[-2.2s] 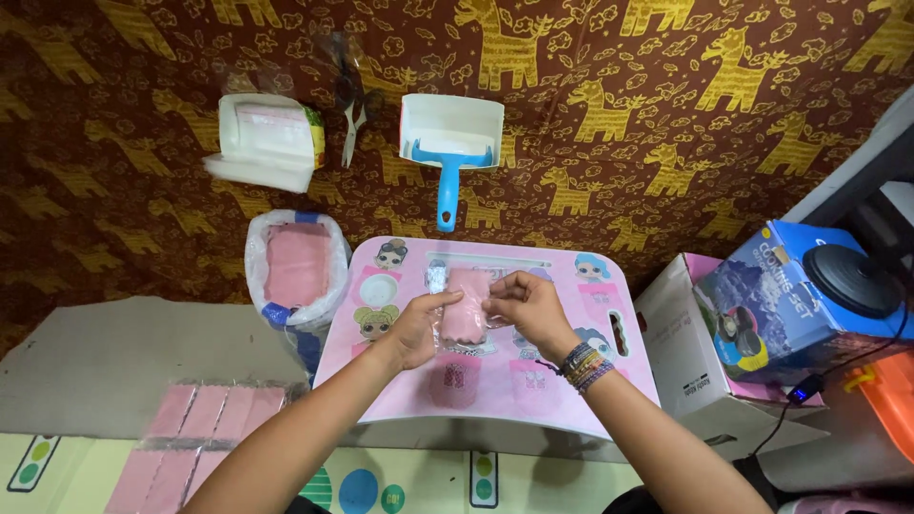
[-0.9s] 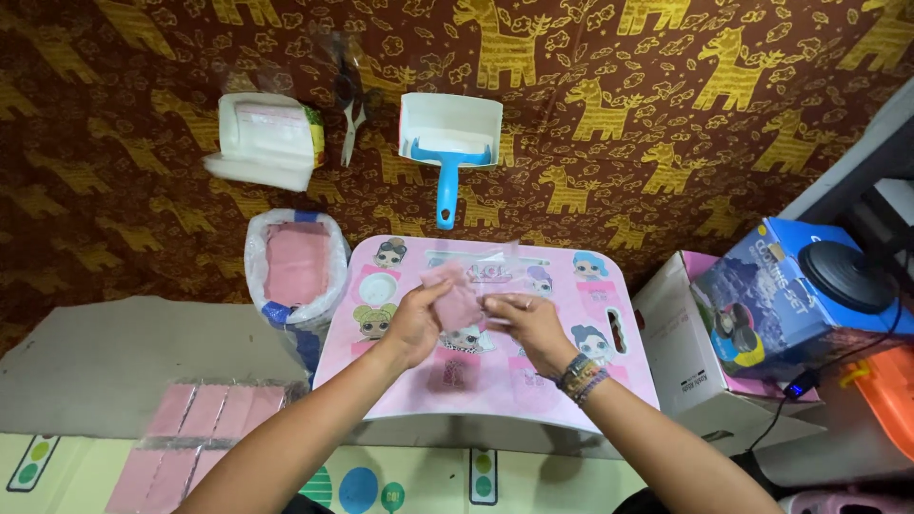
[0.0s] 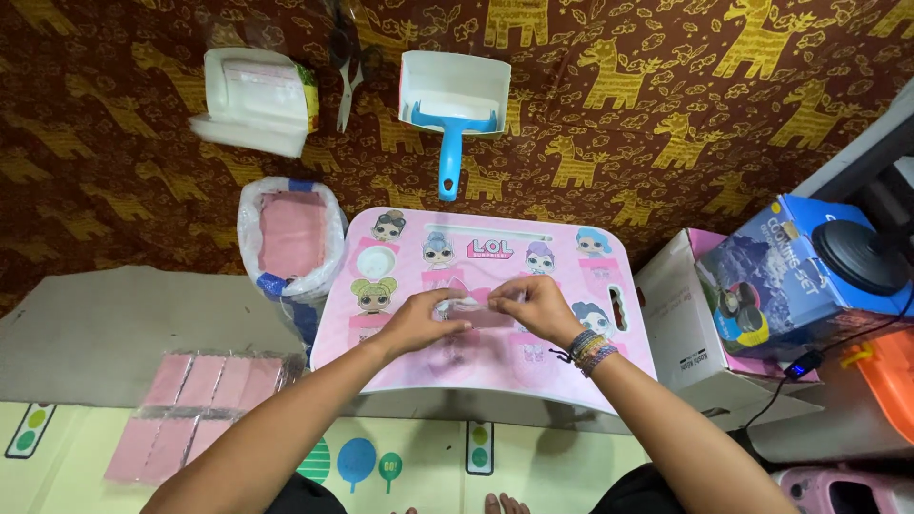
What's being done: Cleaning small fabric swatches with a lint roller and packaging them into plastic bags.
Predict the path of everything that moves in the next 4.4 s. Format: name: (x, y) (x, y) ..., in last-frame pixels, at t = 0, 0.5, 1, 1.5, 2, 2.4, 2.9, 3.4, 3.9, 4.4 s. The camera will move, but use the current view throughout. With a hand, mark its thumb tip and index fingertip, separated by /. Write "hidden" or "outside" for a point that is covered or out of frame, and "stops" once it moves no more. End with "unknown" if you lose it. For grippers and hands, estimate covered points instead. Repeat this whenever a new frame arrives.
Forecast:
pink swatch in clear plastic bag: (476, 310) (467, 299) (461, 298) (463, 295) (464, 295) (464, 291) (465, 291) (466, 290) (464, 285) (465, 282)
left hand: (467, 330)/(462, 296) (448, 288)/(454, 279) (431, 279)/(441, 276) (430, 275)/(443, 270) (434, 280)/(442, 270) (429, 274)/(438, 266) (419, 272)/(430, 268) (433, 276)/(436, 270) (437, 285)/(445, 267) (421, 263)/(431, 268)
right hand: (496, 303)/(491, 301) (493, 294)/(485, 283) (493, 281)/(481, 275) (499, 280)/(487, 270) (494, 282)/(484, 271) (504, 276)/(488, 266) (519, 273)/(497, 274) (500, 289)/(495, 280) stops

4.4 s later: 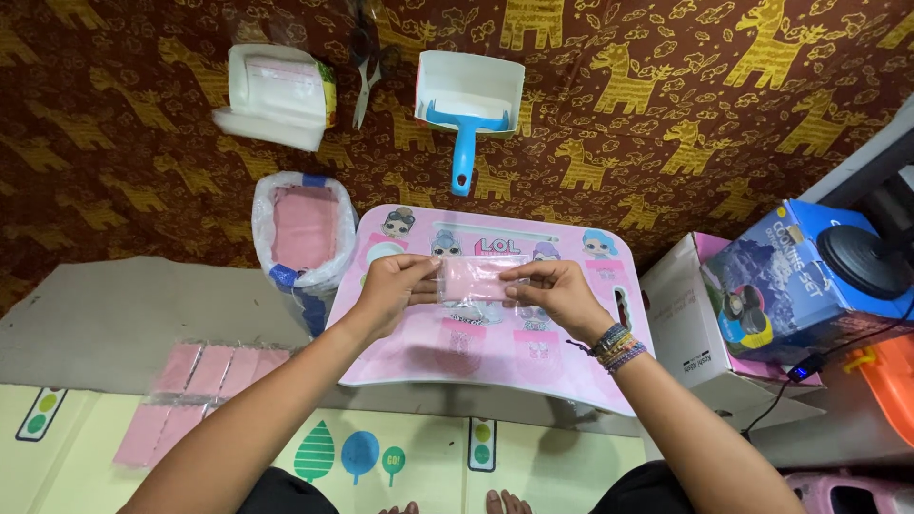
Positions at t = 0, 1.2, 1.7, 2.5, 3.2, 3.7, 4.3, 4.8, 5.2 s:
pink swatch in clear plastic bag: (477, 280) (493, 277) (493, 267) (486, 273) (189, 289) (212, 402) (253, 382) (238, 376) (242, 384)
left hand: (433, 261)/(443, 266) (455, 291)/(466, 277) (447, 274)/(436, 231) (450, 272)/(452, 255) (169, 320)/(157, 303) (204, 444)/(196, 438) (255, 405)/(246, 407) (240, 399)/(217, 390) (288, 381)/(264, 360)
right hand: (513, 290)/(503, 276) (540, 247)/(503, 266) (526, 270)/(524, 266) (519, 271)/(517, 267) (484, 355)/(468, 325) (391, 374)/(375, 345) (387, 372)/(371, 343) stops

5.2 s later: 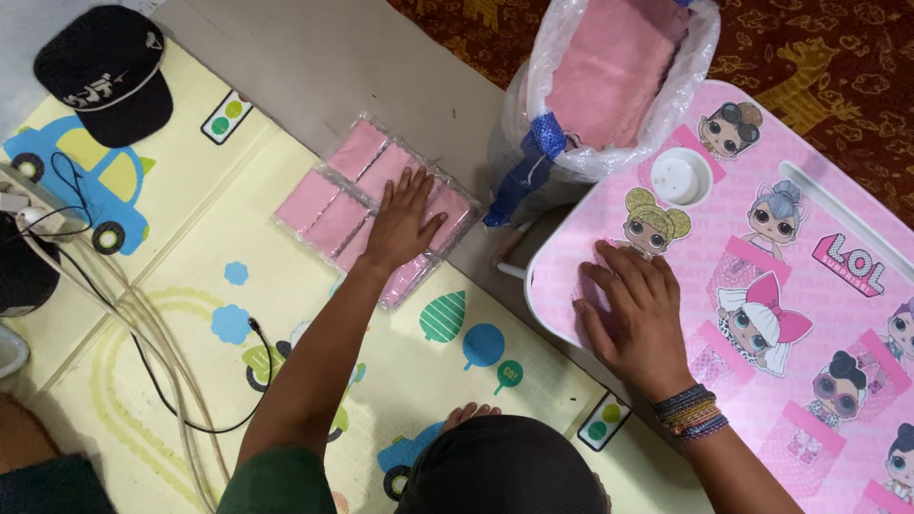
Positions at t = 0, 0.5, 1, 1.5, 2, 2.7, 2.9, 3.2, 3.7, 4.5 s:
grey and pink fabric swatch: (617, 69) (617, 69) (617, 69) (618, 60) (634, 68) (680, 416) (688, 443) (700, 388) (724, 386) (736, 326)
left hand: (443, 215)/(428, 174) (442, 218)/(433, 181) (512, 118)/(518, 100) (562, 144)/(575, 126) (623, 50)/(616, 36) (711, 462)/(728, 446) (697, 411)/(682, 390) (674, 325)/(677, 283) (602, 397)/(642, 367) (586, 370)/(642, 327)
right hand: (584, 307)/(587, 266) (583, 306)/(588, 263) (585, 310)/(593, 272) (582, 312)/(589, 276) (576, 309)/(584, 272) (673, 404)/(672, 377) (708, 453)/(738, 459) (782, 381)/(812, 361) (736, 452)/(753, 431) (792, 366)/(818, 327)

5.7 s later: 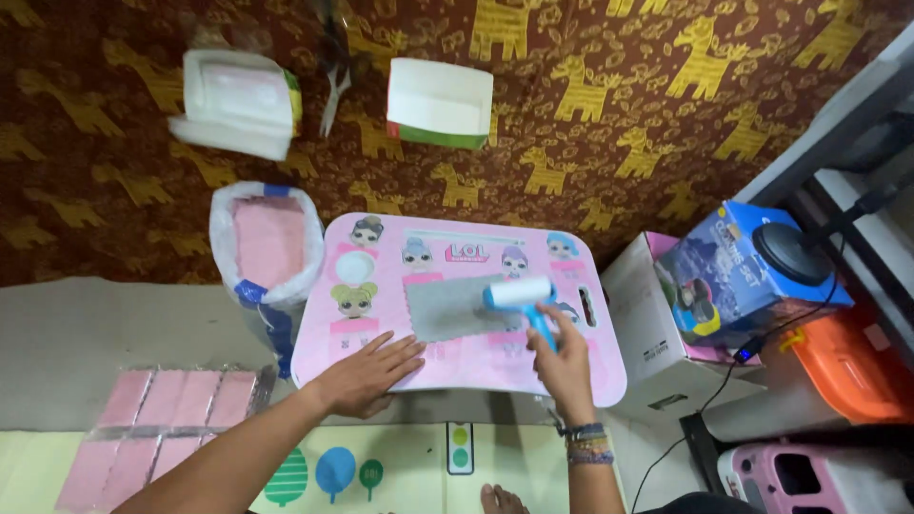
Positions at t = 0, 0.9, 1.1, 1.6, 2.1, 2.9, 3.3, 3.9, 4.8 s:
blue lint roller: (524, 303) (483, 282) (497, 316) (461, 318) (449, 295) (418, 284) (426, 314) (465, 326) (466, 336)
left hand: (387, 402)/(420, 361) (384, 400)/(420, 362) (385, 399)/(421, 360) (386, 403)/(422, 362) (389, 404)/(420, 363) (380, 356)/(374, 343) (379, 357)/(375, 342) (407, 396)/(415, 349) (403, 397)/(419, 353)
right hand: (530, 333)/(538, 305) (495, 301)/(497, 283) (508, 342)/(512, 321) (473, 335)/(476, 316) (460, 314)/(463, 296) (428, 299)/(430, 283) (437, 337)/(439, 319) (480, 342)/(483, 325) (482, 354)/(485, 337)

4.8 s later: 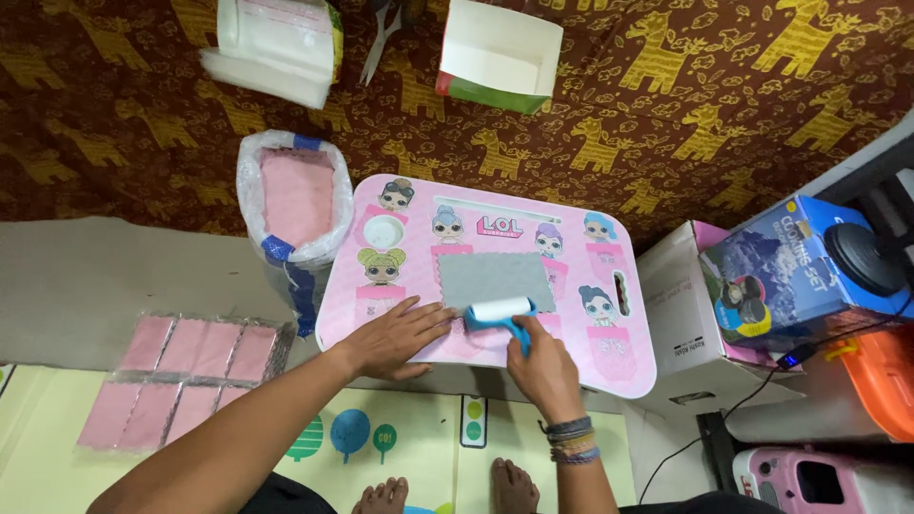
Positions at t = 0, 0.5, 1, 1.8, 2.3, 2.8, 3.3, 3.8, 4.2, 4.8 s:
blue lint roller: (503, 316) (514, 270) (517, 280) (533, 255) (544, 299) (520, 301) (503, 251) (521, 320) (488, 278) (487, 289)
right hand: (516, 336)/(519, 318) (526, 287)/(528, 272) (523, 310)/(528, 288) (542, 274)/(547, 258) (553, 323)/(559, 302) (532, 315)/(534, 301) (508, 280)/(514, 255) (531, 340)/(535, 318) (498, 297)/(499, 282) (492, 322)/(498, 296)

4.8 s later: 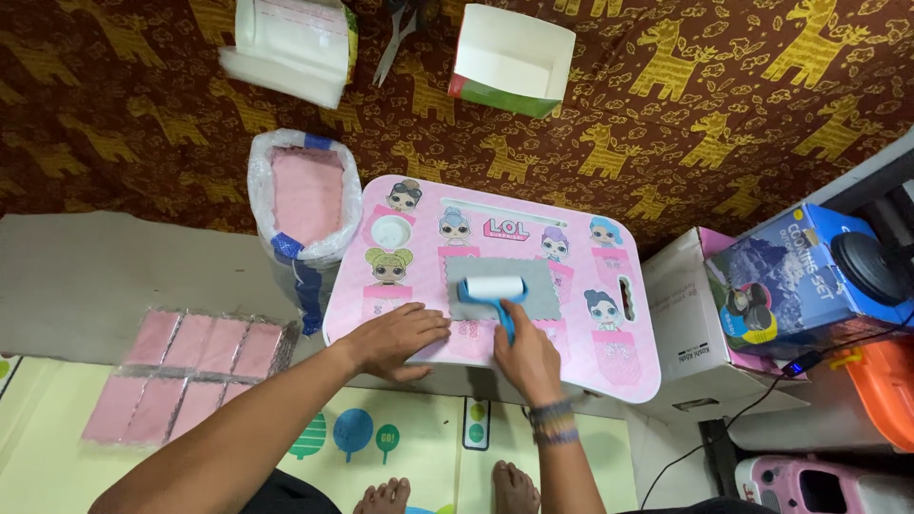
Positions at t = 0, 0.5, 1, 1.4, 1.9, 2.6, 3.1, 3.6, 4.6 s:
blue lint roller: (494, 294) (473, 294) (462, 267) (472, 321) (507, 289) (512, 312) (529, 290) (529, 280) (538, 268)
left hand: (425, 372)/(447, 333) (425, 337)/(415, 328) (422, 333)/(411, 327) (421, 334)/(411, 328) (435, 375)/(452, 330) (432, 370)/(452, 332) stops
right hand: (499, 327)/(505, 301) (477, 317)/(483, 299) (463, 297)/(470, 272) (479, 345)/(482, 325) (514, 311)/(521, 293) (520, 338)/(525, 317) (539, 310)/(543, 293) (531, 312)/(540, 287) (544, 292)/(550, 272)

